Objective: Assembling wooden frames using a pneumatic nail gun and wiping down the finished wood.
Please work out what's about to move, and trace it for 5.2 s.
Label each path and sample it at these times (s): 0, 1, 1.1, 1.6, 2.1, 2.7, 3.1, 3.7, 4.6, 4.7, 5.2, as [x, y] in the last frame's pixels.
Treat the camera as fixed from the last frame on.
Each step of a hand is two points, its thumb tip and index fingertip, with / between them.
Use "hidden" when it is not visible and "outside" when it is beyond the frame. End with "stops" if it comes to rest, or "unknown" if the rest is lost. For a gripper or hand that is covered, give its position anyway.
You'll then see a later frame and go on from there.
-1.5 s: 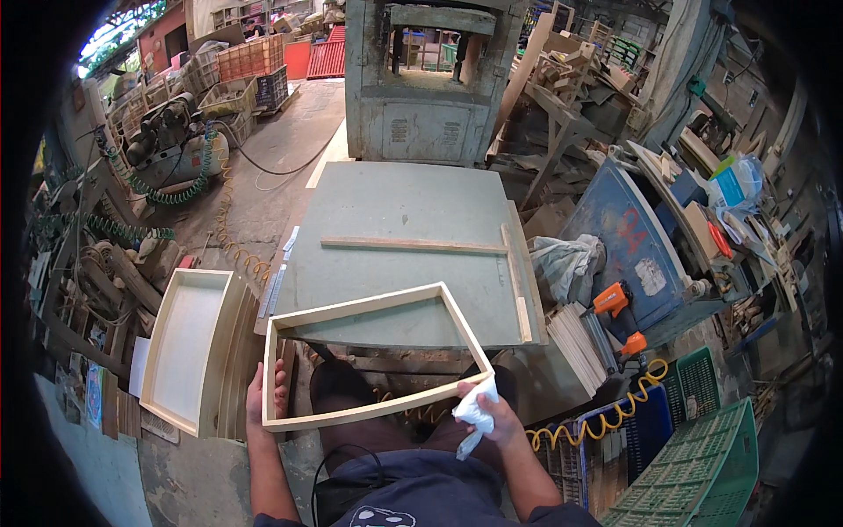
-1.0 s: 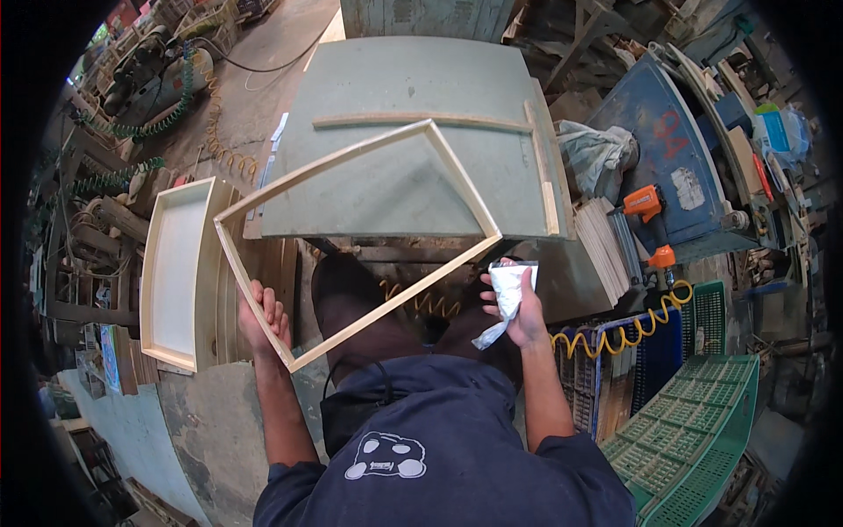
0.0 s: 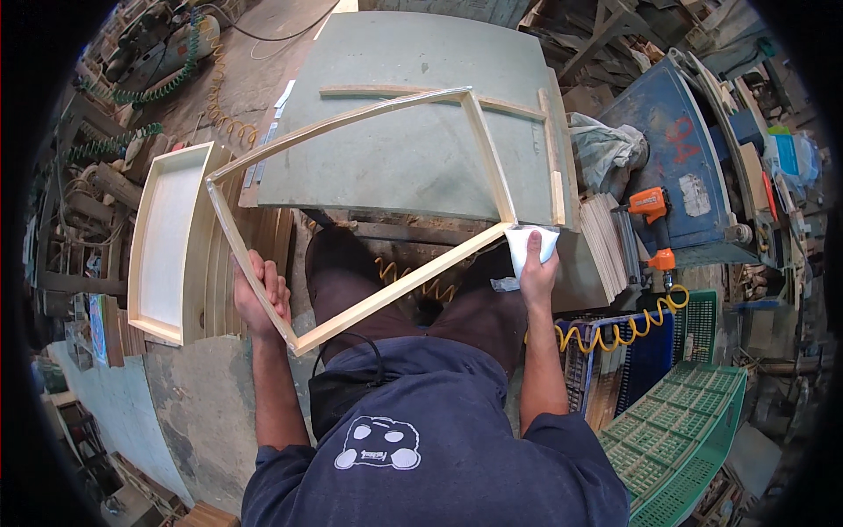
rectangular wooden frame: [369, 215] [361, 220] [361, 220] [351, 214] [348, 218] [356, 219] [382, 211] [366, 211] stops
white plastic glue pouch: [528, 252] [485, 278] [477, 282] [440, 301] [404, 324] [366, 361] [403, 347] [588, 251] [617, 246] stops
left hand: [242, 257]/[256, 274] [235, 256]/[264, 274] [235, 255]/[265, 274] [236, 253]/[270, 272] [247, 249]/[278, 269] [258, 248]/[294, 268] [265, 245]/[292, 261] [239, 256]/[250, 270] [238, 246]/[256, 263] [244, 245]/[256, 260] [230, 241]/[254, 262]
right hand: [537, 232]/[525, 233] [482, 262]/[477, 259] [475, 265]/[471, 260] [433, 290]/[431, 282] [389, 318]/[392, 305] [349, 363]/[346, 344] [392, 343]/[388, 320] [602, 241]/[599, 240] [525, 267]/[518, 225] [525, 272]/[518, 230] [508, 271]/[507, 229]

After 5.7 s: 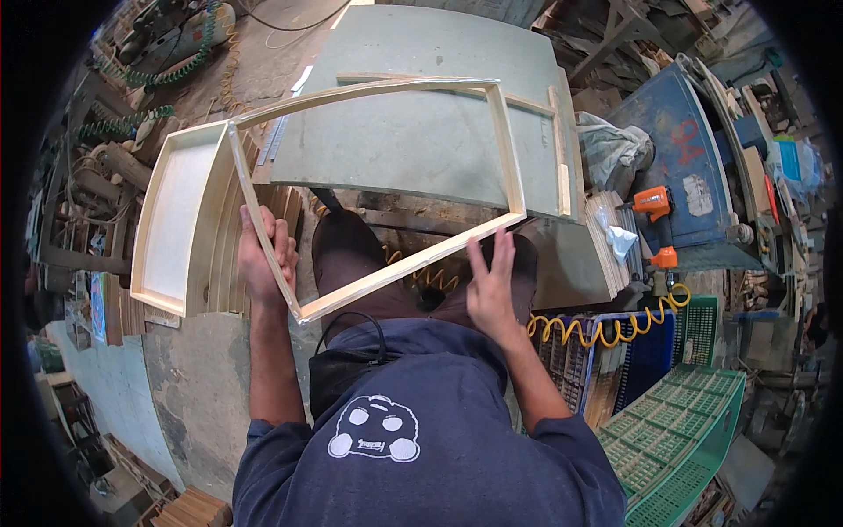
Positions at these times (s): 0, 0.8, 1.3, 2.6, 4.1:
rectangular wooden frame: [382, 187] [382, 191] [378, 177] [330, 166] [353, 152]
left hand: [240, 210]/[267, 234] [246, 211]/[279, 235] [245, 214]/[285, 243] [220, 221]/[288, 235] [236, 214]/[287, 232]
right hand: [482, 279]/[474, 238] [451, 301]/[435, 261] [438, 309]/[426, 265] [417, 336]/[392, 303] [423, 328]/[420, 292]

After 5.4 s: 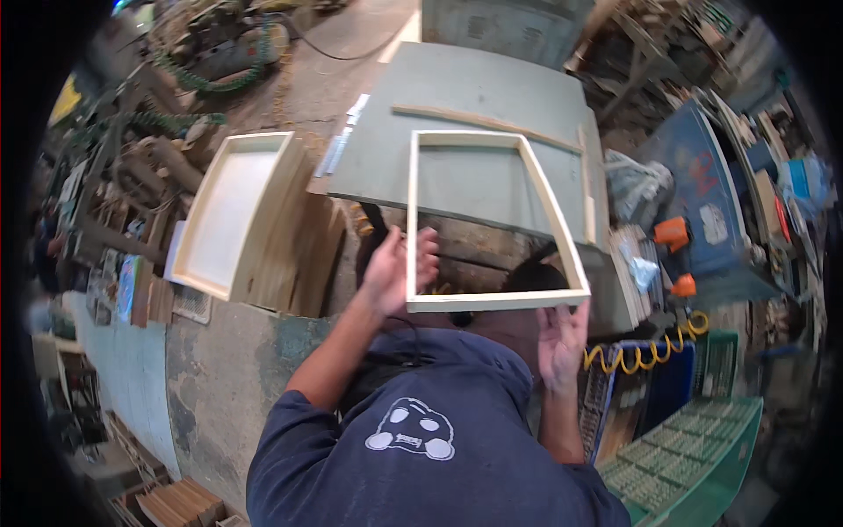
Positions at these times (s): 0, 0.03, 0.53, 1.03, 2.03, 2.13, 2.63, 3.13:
rectangular wooden frame: [487, 217] [489, 221] [452, 203] [447, 194] [430, 154] [433, 152] [427, 145] [424, 144]
left hand: [407, 231]/[438, 239] [399, 225]/[428, 235] [381, 219]/[398, 242] [378, 218]/[398, 245] [367, 199]/[399, 226] [369, 196]/[403, 221] stops
right hand: [567, 306]/[588, 282] [562, 308]/[582, 283] [522, 307]/[553, 274] [519, 310]/[536, 271] [480, 317]/[479, 272] [470, 326]/[460, 285] [474, 325]/[463, 286] [487, 332]/[472, 298]

